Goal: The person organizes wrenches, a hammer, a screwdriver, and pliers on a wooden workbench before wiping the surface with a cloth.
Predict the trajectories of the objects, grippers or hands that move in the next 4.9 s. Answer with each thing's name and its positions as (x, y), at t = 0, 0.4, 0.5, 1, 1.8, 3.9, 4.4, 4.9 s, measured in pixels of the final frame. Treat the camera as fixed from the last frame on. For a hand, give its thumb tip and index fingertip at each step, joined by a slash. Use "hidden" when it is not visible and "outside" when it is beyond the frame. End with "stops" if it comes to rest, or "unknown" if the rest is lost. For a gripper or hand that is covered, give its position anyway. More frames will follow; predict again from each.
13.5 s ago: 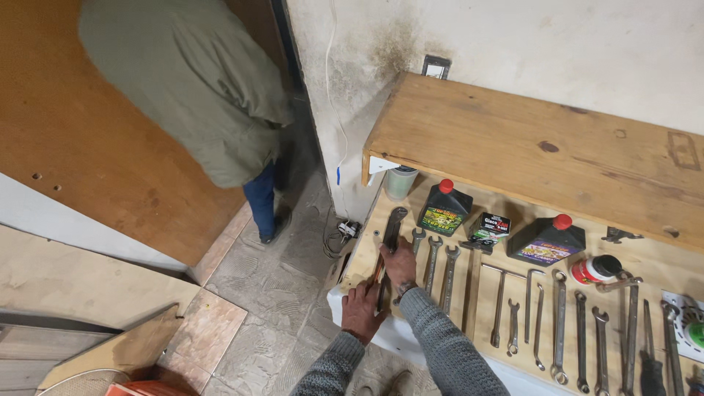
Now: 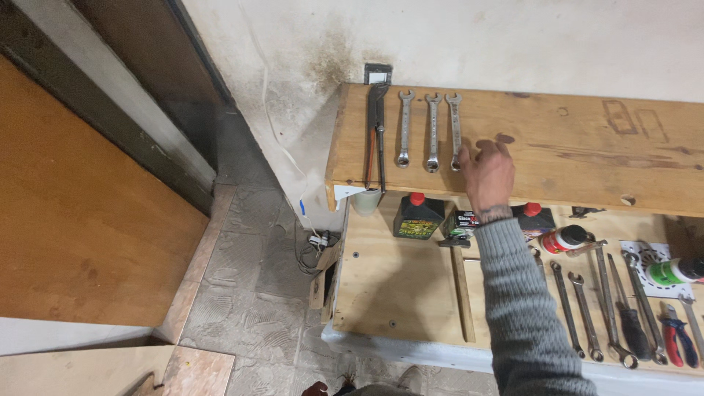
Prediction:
hammer with wooden handle: (461, 286) (461, 286) (461, 286) (461, 282) (502, 243) (478, 139) stops
right hand: (462, 158)/(475, 157) (476, 278)/(486, 274) (468, 293)/(475, 288) (457, 305)/(467, 298) (494, 275)/(503, 279) (487, 304)/(493, 300) (485, 308)/(490, 310) (489, 308)/(492, 310)

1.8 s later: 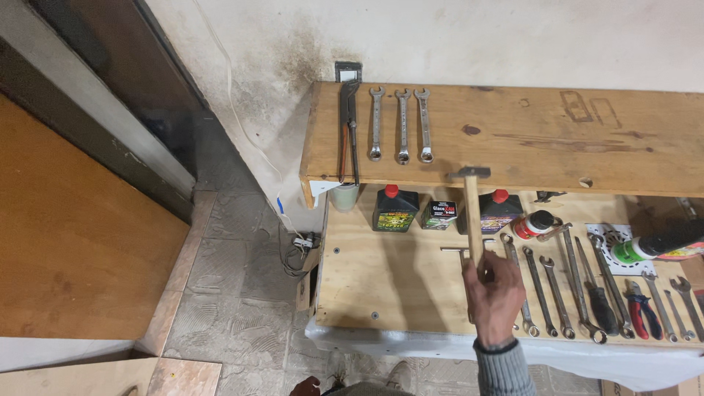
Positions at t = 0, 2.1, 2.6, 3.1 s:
hammer with wooden handle: (474, 228) (451, 131) stops
right hand: (468, 259)/(477, 263) (465, 290)/(472, 286) (465, 295)/(470, 296) (468, 294)/(471, 296)

